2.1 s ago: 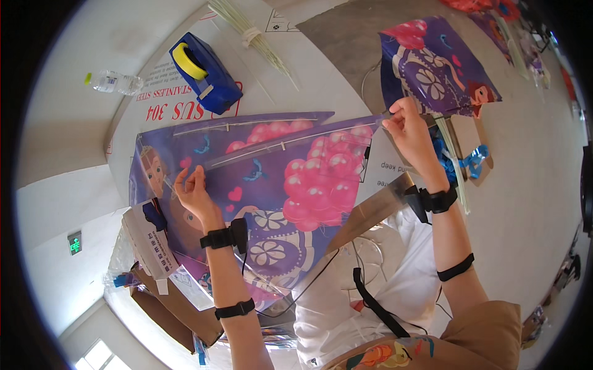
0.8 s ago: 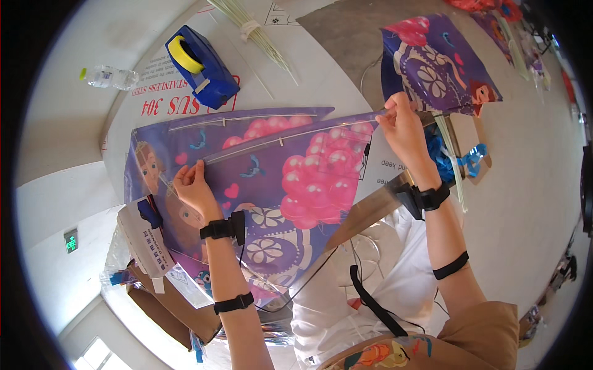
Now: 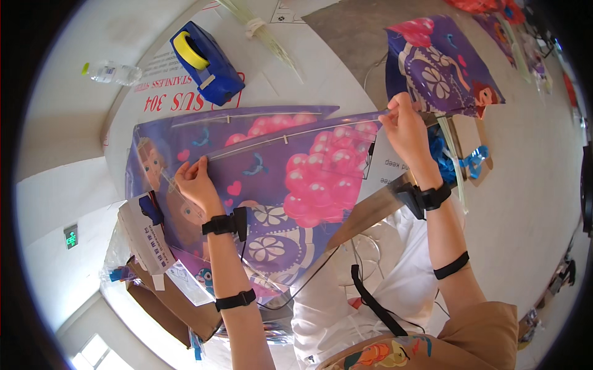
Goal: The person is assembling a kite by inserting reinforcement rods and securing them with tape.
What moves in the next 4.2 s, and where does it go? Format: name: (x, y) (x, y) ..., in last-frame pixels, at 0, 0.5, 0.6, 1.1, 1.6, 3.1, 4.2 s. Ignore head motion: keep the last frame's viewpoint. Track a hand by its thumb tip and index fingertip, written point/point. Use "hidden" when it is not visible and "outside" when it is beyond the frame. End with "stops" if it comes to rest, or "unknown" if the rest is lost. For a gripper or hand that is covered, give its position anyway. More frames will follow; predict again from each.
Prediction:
purple princess kite sheet: (258, 203) (253, 202) (253, 203) (256, 200) (257, 198) (243, 217) (243, 217)
left hand: (202, 157)/(189, 162) (207, 154)/(191, 158) (207, 155)/(191, 157) (207, 154)/(189, 154) (205, 153)/(185, 158) (299, 161)/(278, 130) (285, 175)/(262, 140)
right hand: (384, 117)/(395, 106) (385, 116)/(396, 104) (385, 116)/(394, 105) (382, 115)/(393, 108) (401, 105)/(413, 97) (308, 120)/(295, 115) (322, 130)/(318, 130)

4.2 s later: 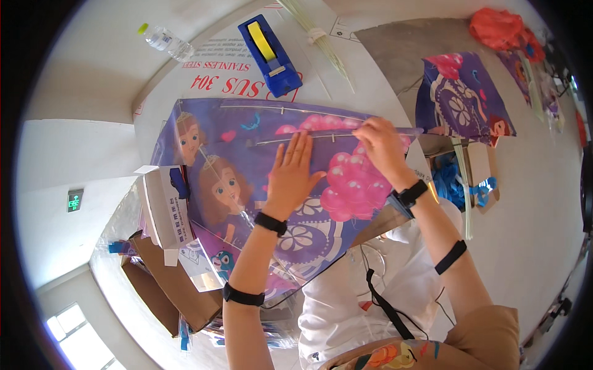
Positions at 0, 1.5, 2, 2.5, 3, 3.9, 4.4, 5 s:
piece of clear tape: hidden hidden (275, 60) (287, 71) (319, 135) (367, 143) (367, 133) (370, 138)
left hand: (322, 172)/(308, 136) (310, 161)/(289, 138) (311, 161)/(290, 138) (314, 163)/(294, 137) stops
right hand: (362, 137)/(360, 136) (322, 99)/(325, 84) (265, 50)/(268, 53) (284, 73)/(291, 77) (323, 132)/(325, 127) (368, 138)/(382, 137) (364, 126)/(369, 130) (367, 128)/(377, 135)

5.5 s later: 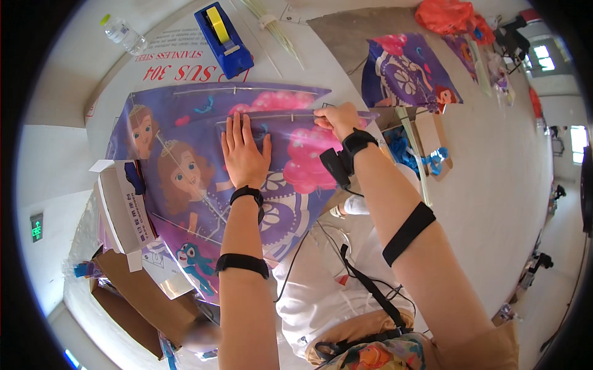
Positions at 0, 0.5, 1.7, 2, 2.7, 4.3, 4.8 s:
piece of clear tape: hidden hidden (232, 45) (237, 52) (297, 118) (266, 125) (267, 123)
right hand: (316, 108)/(319, 113) (315, 116)/(326, 123) (229, 37)/(234, 40) (238, 52)/(241, 60) (295, 111)/(294, 105) (277, 134)/(282, 130) (279, 131)/(281, 127)

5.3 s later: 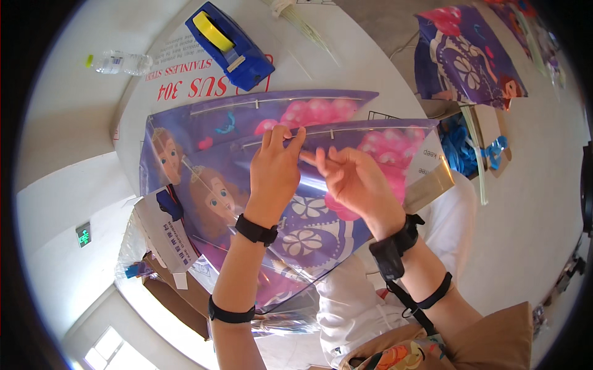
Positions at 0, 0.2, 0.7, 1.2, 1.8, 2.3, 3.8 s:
purple princess kite sheet: (283, 213) (283, 213) (283, 213) (278, 200) (345, 168) (329, 154) (313, 182)
thin white kite rod: (244, 259) (244, 259) (244, 259) (244, 259) (244, 259) (329, 215) (282, 299)
left hand: (286, 158)/(303, 130) (289, 167)/(299, 135) (305, 206)/(320, 173) (277, 301)/(257, 295) (291, 261)/(263, 253) (249, 266)/(243, 262) (282, 262)/(281, 249)
right hand: (338, 149)/(340, 152) (346, 205)/(347, 204) (385, 223)/(387, 207) (369, 177)/(372, 177) (426, 160)/(428, 151) (356, 201)/(362, 197) (304, 257)/(287, 252)

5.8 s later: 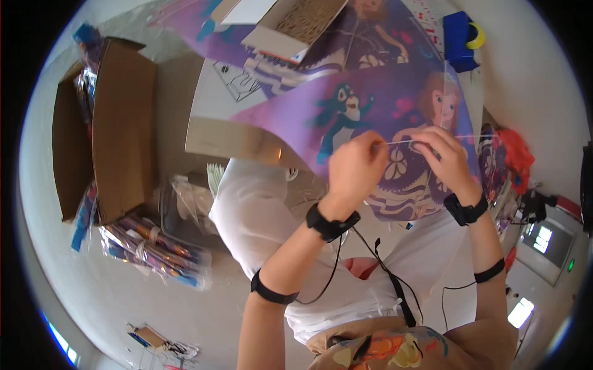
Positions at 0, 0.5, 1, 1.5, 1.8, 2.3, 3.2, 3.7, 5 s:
purple princess kite sheet: (394, 129) (400, 144) (395, 144) (391, 137) (392, 140) (389, 146) stops
thin white kite rod: (426, 139) (398, 85) (382, 79) (370, 77) (365, 79) (360, 76) (366, 102) (362, 96) (355, 95)
left hand: (379, 148)/(379, 144) (389, 177)/(386, 137) (363, 125)/(360, 121) (355, 128)/(358, 124) (355, 129)/(356, 126) (331, 101)/(330, 93) (266, 84)/(256, 65) (324, 117)/(323, 104) (334, 103)/(329, 102)
right hand: (420, 144)/(418, 135) (390, 90)/(385, 82) (359, 93)/(356, 77) (358, 90)/(358, 83) (358, 88)/(354, 86) (344, 98)/(343, 89) (361, 115)/(353, 101) (354, 108)/(353, 99) (351, 108)/(355, 98)

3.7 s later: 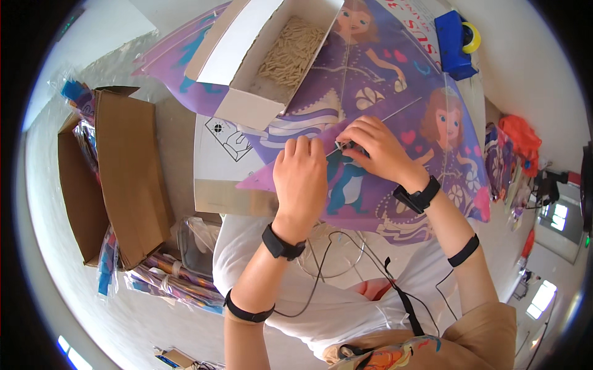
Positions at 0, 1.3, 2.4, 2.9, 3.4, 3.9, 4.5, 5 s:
thin white kite rod: (354, 142) (349, 143) (335, 136) (337, 135) (336, 135) (340, 134) stops
left hand: (320, 163)/(317, 152) (328, 150)/(323, 150) (334, 178)/(334, 172) (333, 176)/(333, 169) (328, 177)/(330, 180) (324, 179)/(327, 182) stops
right hand: (349, 149)/(346, 142) (346, 151)/(348, 142) (337, 145)/(336, 135) (339, 146)/(338, 134) (343, 141)/(337, 133) (352, 135)/(353, 128) (354, 134)/(355, 125) (353, 133)/(357, 127)

